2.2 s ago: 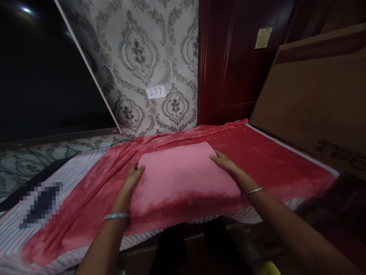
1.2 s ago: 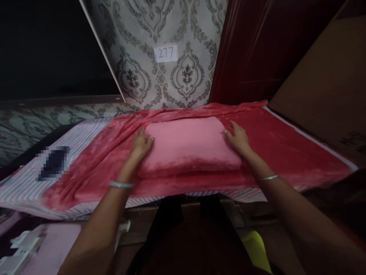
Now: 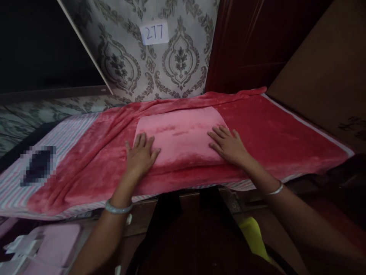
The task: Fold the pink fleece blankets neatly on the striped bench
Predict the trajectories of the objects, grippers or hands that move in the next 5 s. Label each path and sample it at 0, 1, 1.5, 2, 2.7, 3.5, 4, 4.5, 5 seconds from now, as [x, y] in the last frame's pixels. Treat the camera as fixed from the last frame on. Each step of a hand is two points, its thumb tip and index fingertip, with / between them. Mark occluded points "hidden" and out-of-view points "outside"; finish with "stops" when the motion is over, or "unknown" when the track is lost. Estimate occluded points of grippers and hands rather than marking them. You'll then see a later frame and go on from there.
left hand: [160, 149]/[155, 138] [171, 158]/[172, 143] [184, 167]/[189, 150] [162, 170]/[163, 153] [176, 170]/[177, 150] [143, 183]/[158, 164] [197, 150]/[202, 137] [183, 132]/[186, 121] [183, 129]/[184, 118]
right hand: [208, 143]/[205, 134] [206, 152]/[201, 139] [196, 164]/[189, 149] [204, 161]/[198, 150] [179, 166]/[171, 151] [232, 158]/[213, 146] [180, 159]/[173, 149] stops

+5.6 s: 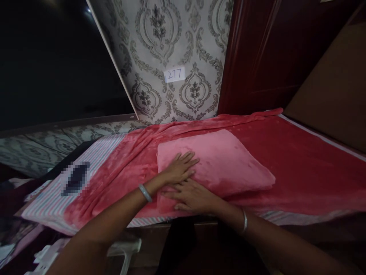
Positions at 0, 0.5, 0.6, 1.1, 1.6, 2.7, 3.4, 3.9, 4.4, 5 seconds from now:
left hand: [195, 171]/[199, 160] [179, 151]/[179, 143] [179, 151]/[179, 143] [195, 150]/[194, 139] [228, 151]/[233, 142] [221, 148]/[225, 145] [207, 144]/[207, 137] [204, 144]/[205, 138] [185, 154]/[187, 144] [179, 147]/[179, 141]
right hand: [170, 208]/[161, 192] [172, 209]/[163, 191] [171, 207]/[162, 191] [210, 172]/[205, 162] [226, 177]/[219, 165] [216, 175]/[208, 164] [210, 179]/[201, 167] [205, 177]/[198, 166] [180, 188]/[173, 175] [182, 187]/[174, 175]

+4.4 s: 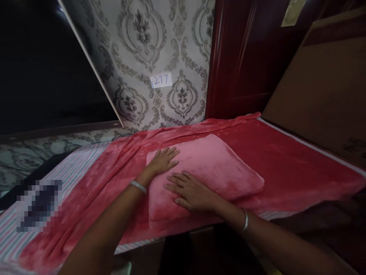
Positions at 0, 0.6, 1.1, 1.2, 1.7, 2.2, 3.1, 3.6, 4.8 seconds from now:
left hand: [177, 163]/[178, 152] [171, 156]/[170, 149] [177, 176]/[178, 161] [177, 177]/[178, 162] [167, 163]/[166, 153] [195, 156]/[195, 146] [221, 142]/[218, 139] [219, 139]/[216, 137] [196, 195]/[196, 175]
right hand: [174, 203]/[165, 188] [176, 201]/[166, 188] [157, 239]/[145, 220] [157, 239]/[146, 221] [155, 236]/[144, 219] [221, 176]/[216, 161] [230, 180]/[225, 165] [231, 180]/[226, 165] [230, 168]/[224, 158]

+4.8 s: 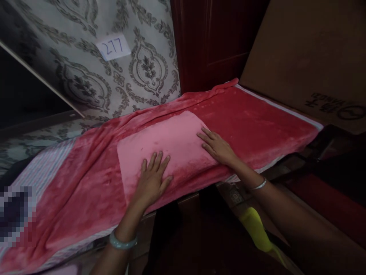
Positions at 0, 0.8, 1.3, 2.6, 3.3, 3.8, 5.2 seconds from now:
left hand: [170, 175]/[169, 157] [157, 193]/[155, 173] [158, 193]/[154, 174] [172, 183]/[177, 164] [144, 153]/[138, 144] [144, 154]/[139, 145] [141, 141]/[138, 135]
right hand: [201, 144]/[196, 134] [168, 181]/[161, 165] [201, 151]/[195, 141] [190, 136]/[187, 126] [171, 124]/[170, 121] [179, 121]/[179, 118] [179, 116]/[180, 113]

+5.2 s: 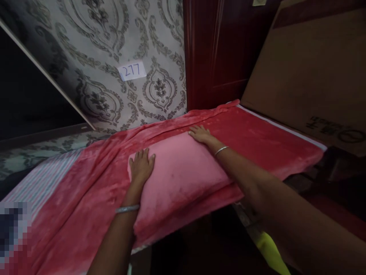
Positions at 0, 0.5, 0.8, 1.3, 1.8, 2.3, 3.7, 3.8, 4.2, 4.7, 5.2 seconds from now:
left hand: [151, 154]/[147, 149] [167, 208]/[165, 187] [165, 214]/[161, 192] [146, 227]/[146, 205] [122, 224]/[129, 205] [181, 209]/[186, 199] [209, 207]/[213, 187] [208, 207]/[213, 188] [210, 210]/[217, 191] [154, 189]/[146, 173] [146, 179]/[141, 166]
right hand: [188, 131]/[189, 128] [217, 159]/[212, 148] [223, 157]/[216, 147] [228, 181]/[223, 158] [233, 186]/[220, 169] [219, 192]/[213, 189] [191, 163]/[184, 151] [190, 162]/[185, 150] [191, 162]/[187, 150] [185, 161]/[183, 150] [182, 152]/[181, 144]

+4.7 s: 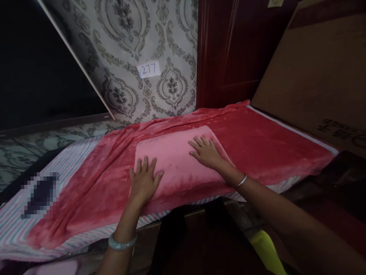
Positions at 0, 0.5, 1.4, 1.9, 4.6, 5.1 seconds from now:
left hand: [160, 170]/[154, 158] [154, 162]/[151, 151] [161, 141]/[158, 137] [160, 139]/[157, 136] [144, 164]/[136, 153] [147, 173]/[140, 159]
right hand: [189, 150]/[188, 141] [187, 142]/[187, 136] [186, 134]/[186, 131] [191, 131]/[192, 128] [216, 148]/[215, 135] [223, 154]/[223, 144]

